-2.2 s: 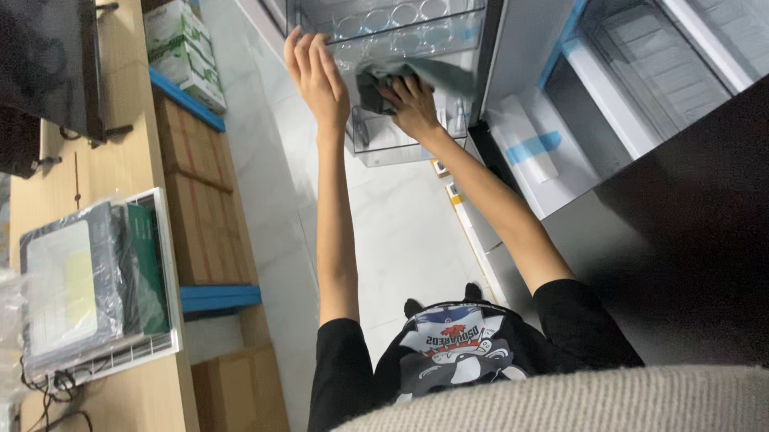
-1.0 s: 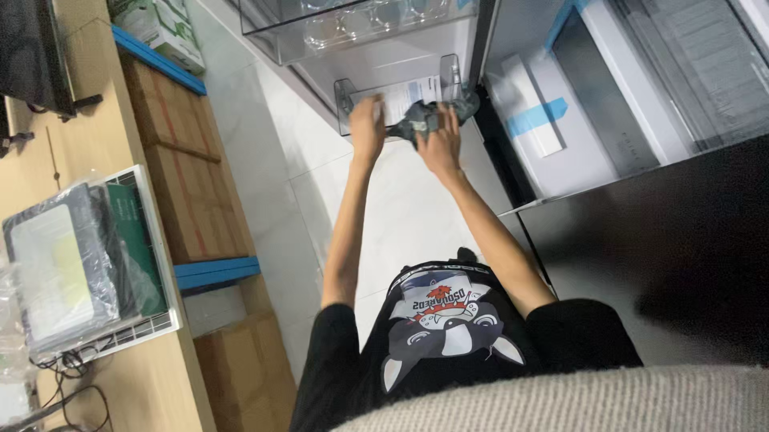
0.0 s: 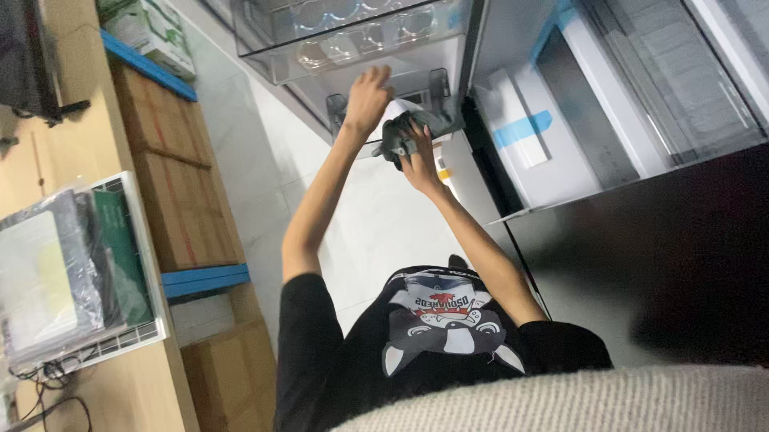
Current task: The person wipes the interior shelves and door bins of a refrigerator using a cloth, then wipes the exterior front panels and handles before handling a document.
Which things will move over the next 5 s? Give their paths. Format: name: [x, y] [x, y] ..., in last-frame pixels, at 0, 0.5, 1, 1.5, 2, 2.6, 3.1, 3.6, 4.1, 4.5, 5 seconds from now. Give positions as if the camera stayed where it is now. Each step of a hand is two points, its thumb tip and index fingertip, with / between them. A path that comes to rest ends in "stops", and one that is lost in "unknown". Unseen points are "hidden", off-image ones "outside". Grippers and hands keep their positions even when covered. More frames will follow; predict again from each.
dark grey-green cloth: [408, 134] [390, 142] [373, 152] [368, 230] [377, 223] [325, 227] [322, 241] [307, 253] [304, 252] [289, 222] [305, 220]
white leaflet with blue band: [399, 110] [350, 140] [308, 181] [310, 209] [316, 215] [331, 203] [331, 213] [334, 226] [317, 220] [341, 218] [348, 206]
left hand: [386, 105]/[385, 104] [325, 164]/[320, 162] [274, 181]/[273, 181] [222, 204]/[260, 171] [292, 252]/[295, 228] [316, 231]/[321, 202] [308, 237]/[308, 207] [316, 230]/[328, 201] [297, 242]/[304, 205] [315, 226]/[321, 194] [322, 214]/[329, 186]
right hand: [399, 151]/[404, 129] [398, 135]/[394, 113] [388, 124]/[370, 116] [349, 211]/[340, 196] [354, 208]/[351, 197] [319, 226]/[319, 192] [322, 257]/[311, 222] [317, 266]/[314, 229] [323, 261]/[312, 238] [305, 237]/[288, 209] [306, 235]/[285, 207]

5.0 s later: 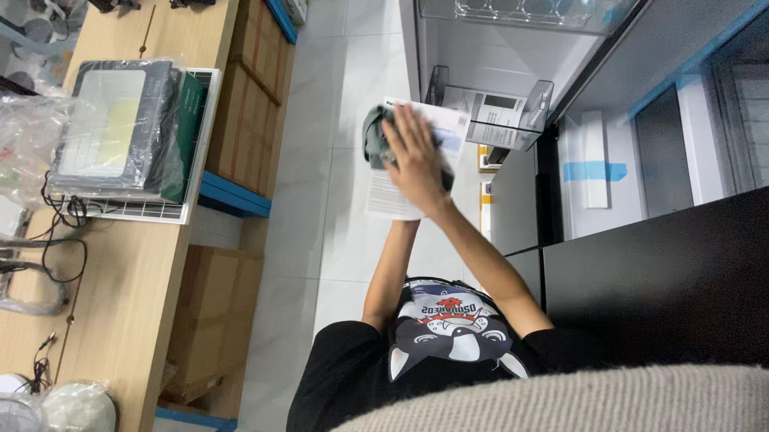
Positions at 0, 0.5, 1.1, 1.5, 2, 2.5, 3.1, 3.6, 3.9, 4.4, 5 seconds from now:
dark grey-green cloth: [389, 140] [391, 141] [386, 144] [388, 164] [387, 188] [395, 161] [430, 182] [425, 189] [429, 188] [455, 168] [365, 201]
white leaflet with blue band: [415, 161] [411, 173] [403, 157] [413, 168] [382, 155] [388, 175] [400, 169] [379, 180] [388, 184] [378, 185] [375, 180]
left hand: [394, 153]/[410, 133] [393, 163]/[407, 145] [384, 152]/[395, 135] [388, 169]/[400, 153] [377, 167]/[389, 150] [380, 173]/[389, 153] [404, 167]/[397, 137] [360, 177]/[365, 156] [381, 179]/[384, 160] [370, 181]/[380, 160] [368, 168]/[387, 151]
right hand: [381, 155]/[381, 118] [391, 160]/[390, 125] [406, 163]/[391, 141] [386, 171]/[402, 163] [385, 203]/[380, 183] [384, 179]/[389, 146] [408, 168]/[402, 156] [400, 165]/[391, 160] [412, 163]/[403, 165] [473, 144]/[462, 143] [371, 212]/[355, 190]

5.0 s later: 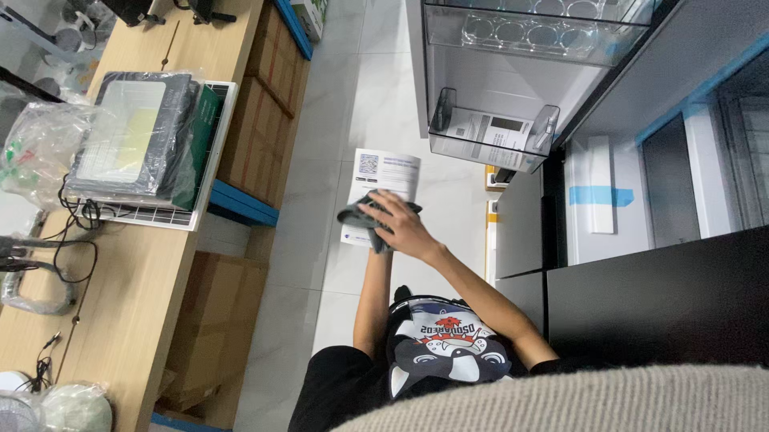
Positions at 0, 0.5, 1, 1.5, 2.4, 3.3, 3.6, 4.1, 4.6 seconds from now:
dark grey-green cloth: [370, 218] [391, 196] [384, 199] [381, 202] [369, 190] [362, 185] [335, 209] [375, 218] [408, 238]
white leaflet with blue band: [381, 197] [397, 214] [392, 211] [389, 197] [373, 197] [373, 208] [367, 185] [359, 182] [359, 190]
left hand: [375, 185]/[394, 169] [379, 197]/[389, 182] [377, 202]/[392, 189] [379, 197]/[390, 182] [369, 201]/[377, 179] [354, 215]/[362, 190] [345, 207]/[358, 183] [350, 188]/[349, 164] [314, 217]/[310, 199]
right hand: [375, 229]/[360, 207] [394, 200]/[389, 184] [382, 214]/[387, 193] [373, 228]/[373, 206] [367, 213]/[359, 196] [355, 207]/[351, 187] [345, 234]/[332, 217] [379, 213]/[367, 201] [394, 200]/[381, 197]

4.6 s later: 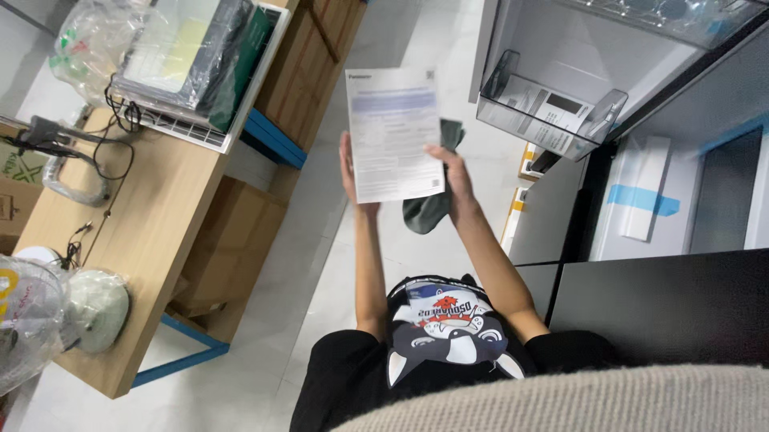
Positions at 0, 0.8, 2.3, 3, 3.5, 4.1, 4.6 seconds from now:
dark grey-green cloth: [435, 192] [416, 132] [438, 162] [554, 130] [596, 176] [569, 163] [555, 173]
white leaflet with blue band: [395, 134] [416, 136] [418, 128] [532, 90] [588, 120] [540, 110] [540, 110]
black-and-white manual booklet: [544, 112] [544, 112] [544, 112] [544, 112] [544, 112] [544, 112] [538, 82]
left hand: [346, 153]/[344, 135] [378, 154]/[401, 131] [397, 151]/[411, 140] [526, 112]/[520, 99] [583, 96]/[563, 105] [518, 103]/[512, 101] [517, 100]/[507, 102]
right hand: [430, 150]/[417, 145] [405, 144]/[406, 130] [486, 142]/[471, 148] [518, 151]/[544, 135] [618, 164]/[617, 168] [587, 144]/[602, 152] [573, 151]/[571, 154]

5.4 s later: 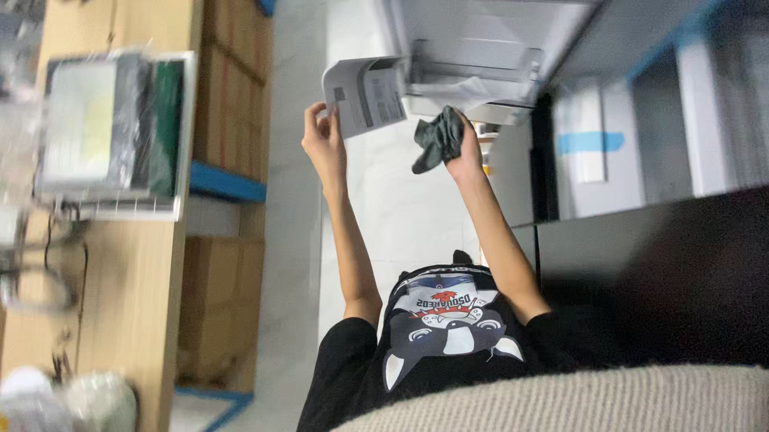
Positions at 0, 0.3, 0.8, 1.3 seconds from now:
dark grey-green cloth: [437, 139] [391, 172] [347, 225] [361, 234]
black-and-white manual booklet: [365, 95] [262, 228] [229, 279] [286, 234]
left hand: [332, 112]/[329, 116] [270, 172]/[265, 166] [239, 239]/[255, 200] [299, 220]/[310, 195]
right hand: [458, 110]/[448, 112] [393, 157]/[380, 139] [334, 196]/[322, 203] [355, 207]/[352, 198]

